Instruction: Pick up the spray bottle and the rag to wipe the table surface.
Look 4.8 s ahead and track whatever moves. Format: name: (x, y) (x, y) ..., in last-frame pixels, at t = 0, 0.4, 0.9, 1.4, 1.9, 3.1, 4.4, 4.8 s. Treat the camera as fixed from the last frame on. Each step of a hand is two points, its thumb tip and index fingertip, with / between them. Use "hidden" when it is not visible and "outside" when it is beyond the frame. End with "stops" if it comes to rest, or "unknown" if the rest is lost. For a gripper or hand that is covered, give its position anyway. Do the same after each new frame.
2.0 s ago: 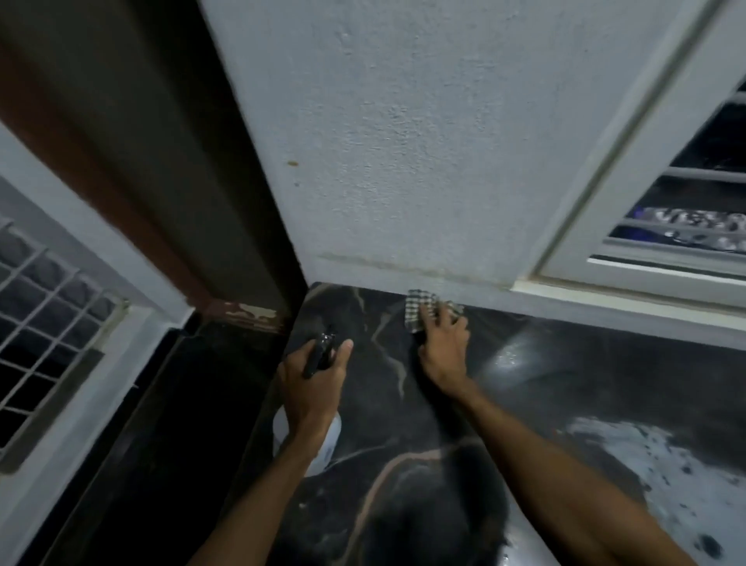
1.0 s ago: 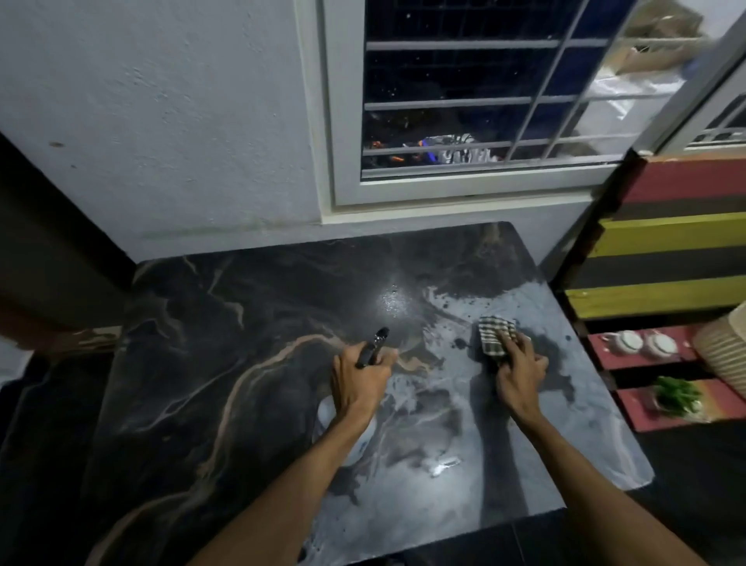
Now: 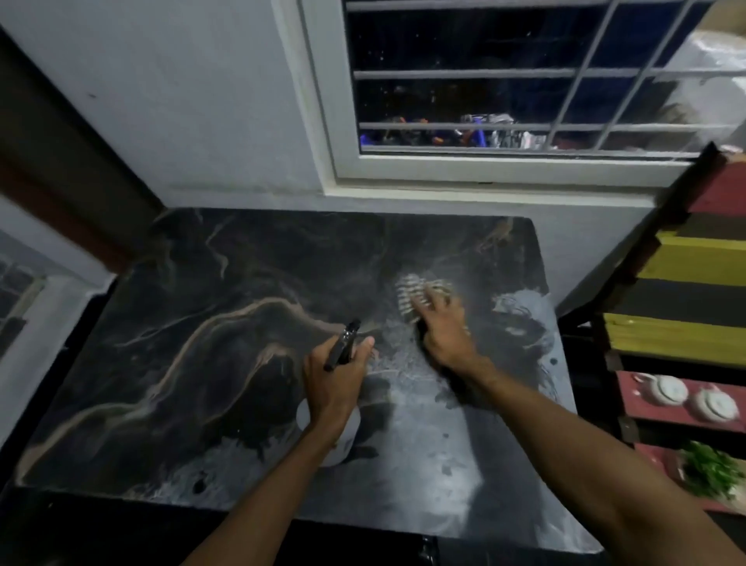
white spray bottle with black nozzle: (337, 355) (282, 410) (198, 501) (124, 558) (274, 561) outside outside (489, 551)
checkered rag: (421, 295) (339, 372) (346, 361) (188, 477) (467, 431) (358, 477) (576, 501) (585, 511)
left hand: (367, 339)/(352, 367) (311, 387)/(300, 421) (228, 471)/(206, 515) (166, 525)/outside (308, 537)/outside (285, 542)/outside outside (526, 534)/outside
right hand: (427, 331)/(413, 302) (366, 399)/(333, 373) (350, 407)/(348, 369) (222, 513)/(184, 479) (476, 495)/(463, 440) (371, 543)/(350, 475) outside/(569, 502) outside/(578, 509)

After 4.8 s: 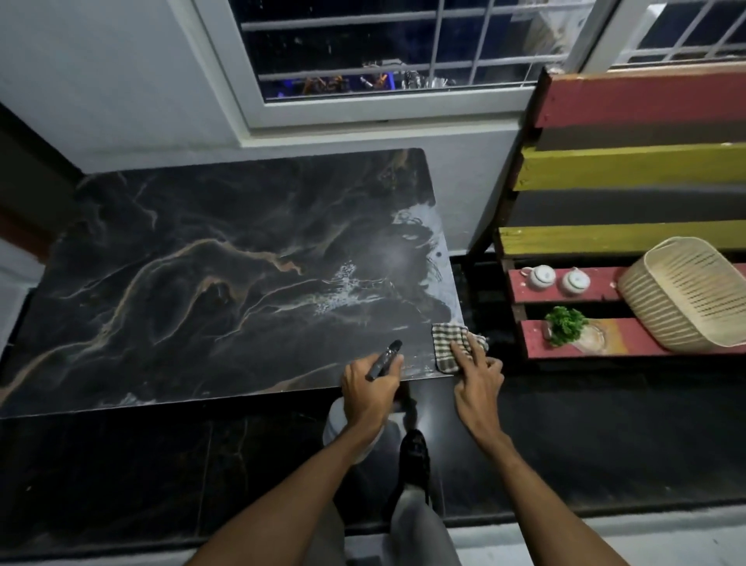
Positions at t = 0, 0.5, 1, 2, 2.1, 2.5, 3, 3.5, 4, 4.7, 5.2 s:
white spray bottle with black nozzle: (377, 370) (316, 329) (246, 309) (373, 357) (376, 347) (396, 300) (395, 270) (385, 238) (367, 216) (342, 184) (324, 167)
checkered rag: (456, 347) (373, 313) (363, 255) (436, 352) (434, 345) (443, 311) (438, 263) (427, 254) (418, 221) (407, 196) (364, 160)
left hand: (402, 355)/(384, 382) (343, 315)/(328, 339) (274, 295)/(257, 320) (403, 344)/(389, 364) (406, 335)/(393, 354) (425, 295)/(408, 311) (415, 263)/(403, 281) (410, 231)/(397, 245) (389, 209)/(376, 224) (362, 179)/(348, 188) (346, 152)/(338, 168)
right hand: (470, 393)/(452, 347) (390, 344)/(372, 307) (365, 288)/(357, 255) (452, 398)/(433, 352) (446, 383)/(429, 344) (454, 347)/(438, 311) (442, 296)/(435, 264) (427, 282)/(421, 253) (429, 255)/(419, 225) (414, 226)/(407, 195) (365, 178)/(357, 165)

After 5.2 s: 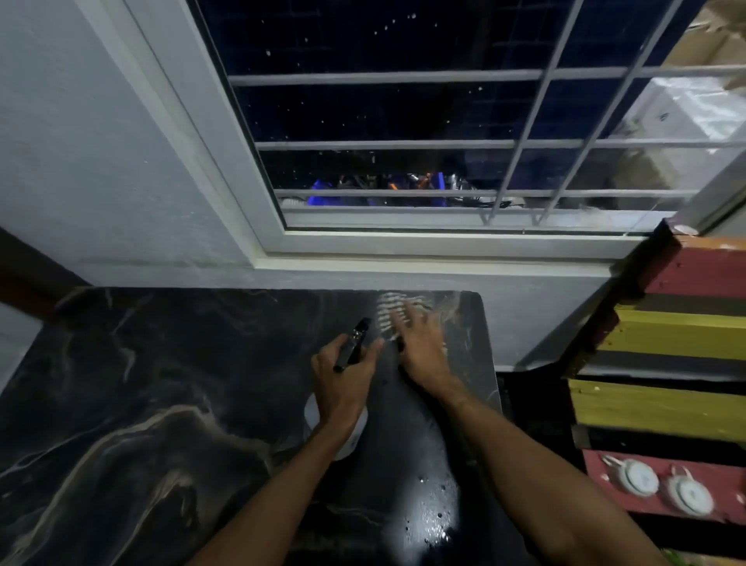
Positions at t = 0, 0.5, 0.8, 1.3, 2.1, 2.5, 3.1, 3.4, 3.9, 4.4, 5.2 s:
white spray bottle with black nozzle: (346, 356) (281, 373) (236, 394) (121, 451) outside outside outside outside outside outside outside
checkered rag: (402, 313) (333, 310) (303, 374) (268, 411) outside outside outside outside outside (58, 380) (55, 307)
left hand: (380, 336)/(366, 357) (313, 348)/(303, 373) (272, 370)/(258, 395) (163, 427)/(138, 459) outside outside outside outside outside outside outside
right hand: (403, 341)/(393, 315) (356, 342)/(336, 314) (326, 409)/(295, 379) (283, 456)/(272, 412) outside outside outside outside outside (57, 420)/(53, 380) (64, 335)/(58, 306)

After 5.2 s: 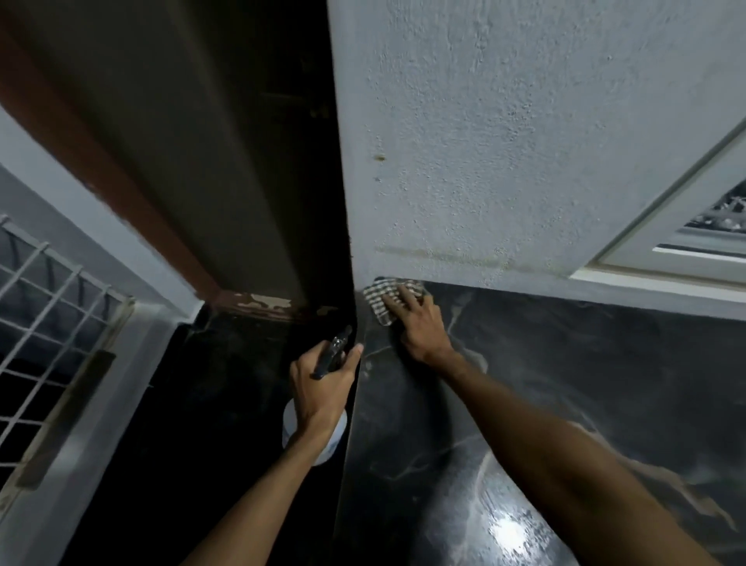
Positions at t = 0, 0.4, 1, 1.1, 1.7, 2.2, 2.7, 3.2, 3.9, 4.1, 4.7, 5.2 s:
white spray bottle with black nozzle: (326, 363) (381, 404) outside outside outside (642, 534) (553, 402) (607, 396) outside outside outside outside
checkered rag: (392, 298) (420, 383) (501, 441) (459, 466) (631, 498) (664, 438) (532, 360) (657, 339) outside outside outside outside
left hand: (358, 347)/(343, 368) (414, 389)/(404, 410) (461, 547)/outside outside outside (659, 503)/(667, 542) (572, 380)/(578, 391) (628, 376)/(634, 403) outside outside outside outside
right hand: (405, 329)/(391, 296) (433, 426)/(411, 387) (512, 487)/(491, 438) (459, 515)/(443, 467) (646, 564)/(621, 498) (668, 486)/(646, 433) (546, 401)/(513, 372) (662, 381)/(647, 340) outside outside outside outside

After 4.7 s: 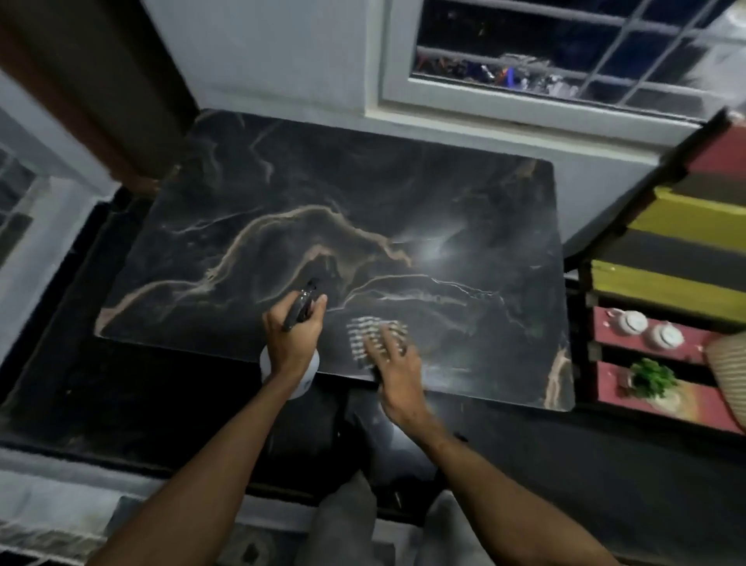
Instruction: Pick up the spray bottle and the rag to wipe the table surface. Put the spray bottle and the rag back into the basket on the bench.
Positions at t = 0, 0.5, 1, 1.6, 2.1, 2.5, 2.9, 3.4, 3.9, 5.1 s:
white spray bottle with black nozzle: (295, 316) (443, 329) (496, 302) (437, 220) (402, 171) (414, 162) (467, 208) (731, 284) outside outside
checkered rag: (375, 338) (532, 354) (534, 317) (502, 237) (426, 184) (528, 165) (512, 251) (745, 339) outside outside
left hand: (321, 299)/(310, 320) (469, 317)/(459, 336) (518, 291)/(513, 310) (458, 209)/(455, 219) (422, 161)/(417, 171) (435, 151)/(427, 165) (490, 195)/(481, 211) outside outside (744, 310)/outside
right hand: (385, 380)/(369, 336) (546, 404)/(528, 356) (538, 346)/(531, 312) (501, 269)/(501, 234) (435, 208)/(422, 179) (525, 190)/(526, 164) (528, 279)/(510, 249) outside outside outside

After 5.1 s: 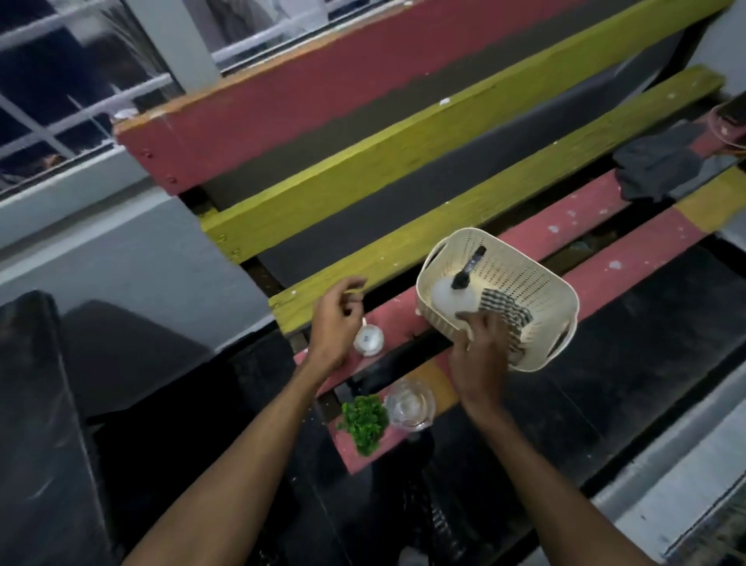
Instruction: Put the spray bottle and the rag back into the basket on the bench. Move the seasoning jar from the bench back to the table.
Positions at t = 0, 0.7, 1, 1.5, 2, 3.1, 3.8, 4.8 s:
small white ceramic jar with handle: hidden (324, 352) (325, 353) (161, 412) outside outside outside hidden
small white ceramic jar with handle: (368, 340) (366, 340) (366, 340) (267, 364) outside outside outside hidden
left hand: (352, 302)/(364, 282) (354, 360)/(312, 348) (342, 355)/(316, 345) (194, 428)/(149, 388) outside outside outside (291, 481)/(281, 423)
right hand: (465, 331)/(459, 315) (355, 354)/(370, 331) (358, 352)/(367, 331) (246, 383)/(266, 344) outside outside outside (389, 447)/(396, 423)

